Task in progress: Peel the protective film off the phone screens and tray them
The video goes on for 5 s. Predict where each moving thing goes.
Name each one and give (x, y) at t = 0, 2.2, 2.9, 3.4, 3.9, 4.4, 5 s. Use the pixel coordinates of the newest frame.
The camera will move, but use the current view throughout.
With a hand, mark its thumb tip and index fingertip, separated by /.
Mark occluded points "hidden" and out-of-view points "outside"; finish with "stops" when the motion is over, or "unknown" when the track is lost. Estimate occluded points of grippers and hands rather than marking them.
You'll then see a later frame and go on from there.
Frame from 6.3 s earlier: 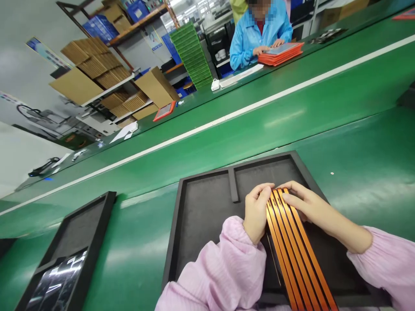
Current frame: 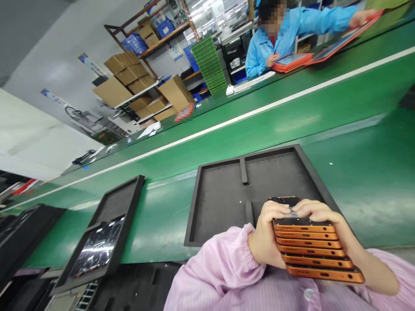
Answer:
stack of orange-edged phones: (311, 242) (279, 204) (274, 203) (273, 203) (274, 204) (274, 204) (276, 209)
right hand: (312, 277)/(306, 220) (270, 189)/(272, 176) (277, 185)/(268, 177) (277, 184)/(269, 178) (273, 187)/(268, 180) (274, 190)/(269, 180) (277, 198)/(271, 180)

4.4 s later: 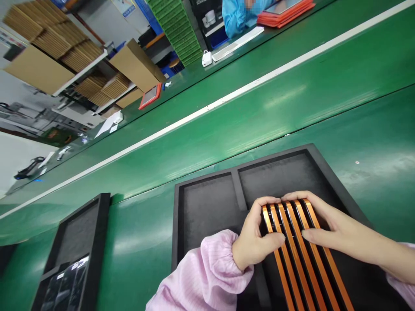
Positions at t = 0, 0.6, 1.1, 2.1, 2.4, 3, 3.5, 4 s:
stack of orange-edged phones: (303, 257) (306, 261) (309, 269) (313, 272) (311, 273) (304, 252) (293, 226) (325, 254)
left hand: (291, 239)/(278, 203) (292, 240)/(275, 199) (295, 263)/(271, 188) (317, 305)/(283, 285) outside/(282, 298) (308, 283)/(304, 297) outside/(336, 252) (275, 256)/(263, 222)
right hand: (297, 227)/(283, 201) (300, 233)/(284, 196) (304, 242)/(286, 187) (313, 277)/(301, 201) (331, 306)/(307, 213) (330, 287)/(312, 217) (297, 243)/(263, 195) (292, 223)/(266, 187)

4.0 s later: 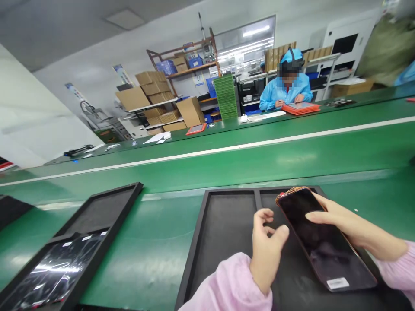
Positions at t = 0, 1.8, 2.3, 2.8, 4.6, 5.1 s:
stack of orange-edged phones: (323, 238) (300, 249) (293, 243) (310, 258) (299, 249) (288, 236)
orange-edged phone: (326, 242) (294, 237) (292, 235) (302, 191) (285, 191) (285, 191)
orange-edged phone: hidden hidden hidden (305, 258) (296, 246) (294, 237)
left hand: (290, 227)/(280, 217) (277, 216)/(284, 219) (273, 213)/(278, 216) (295, 250)/(304, 247) (277, 217)/(280, 215) (268, 206)/(272, 209)
right hand: (302, 211)/(284, 195) (299, 232)/(301, 236) (286, 211)/(295, 211) (299, 177)/(289, 176) (289, 203)/(297, 214) (284, 218)/(293, 217)

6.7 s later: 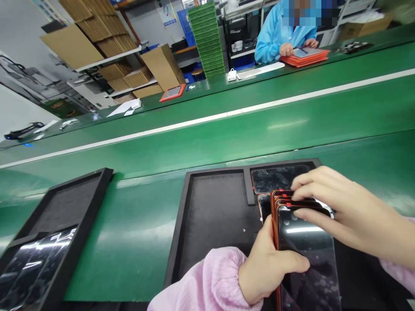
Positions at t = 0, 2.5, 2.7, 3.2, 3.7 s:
stack of orange-edged phones: (305, 255) (233, 246) (254, 306) outside outside
orange-edged phone: (308, 259) (329, 256) (322, 273) outside outside
orange-edged phone: hidden (229, 240) (250, 292) outside outside
left hand: (311, 268)/(297, 217) (212, 221)/(215, 216) (239, 272)/(232, 245) outside/(295, 274) outside/(279, 277)
right hand: (296, 208)/(299, 210) (318, 233)/(306, 226) (308, 247)/(295, 240) (285, 275)/(287, 279) unknown

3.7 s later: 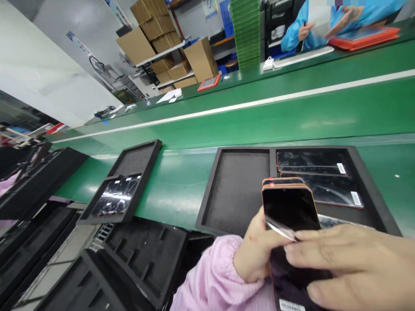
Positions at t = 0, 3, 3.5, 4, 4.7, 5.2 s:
stack of orange-edged phones: (296, 246) (246, 230) (243, 233) (219, 216) (193, 225) (234, 235)
orange-edged phone: (296, 249) (242, 159) stops
orange-edged phone: hidden (243, 231) (240, 235) (226, 221) (232, 189) (219, 176)
left hand: (305, 233)/(291, 210) (244, 232)/(242, 201) (226, 203)/(237, 196) (205, 205)/(204, 192) (184, 216)/(177, 206) (233, 230)/(233, 211)

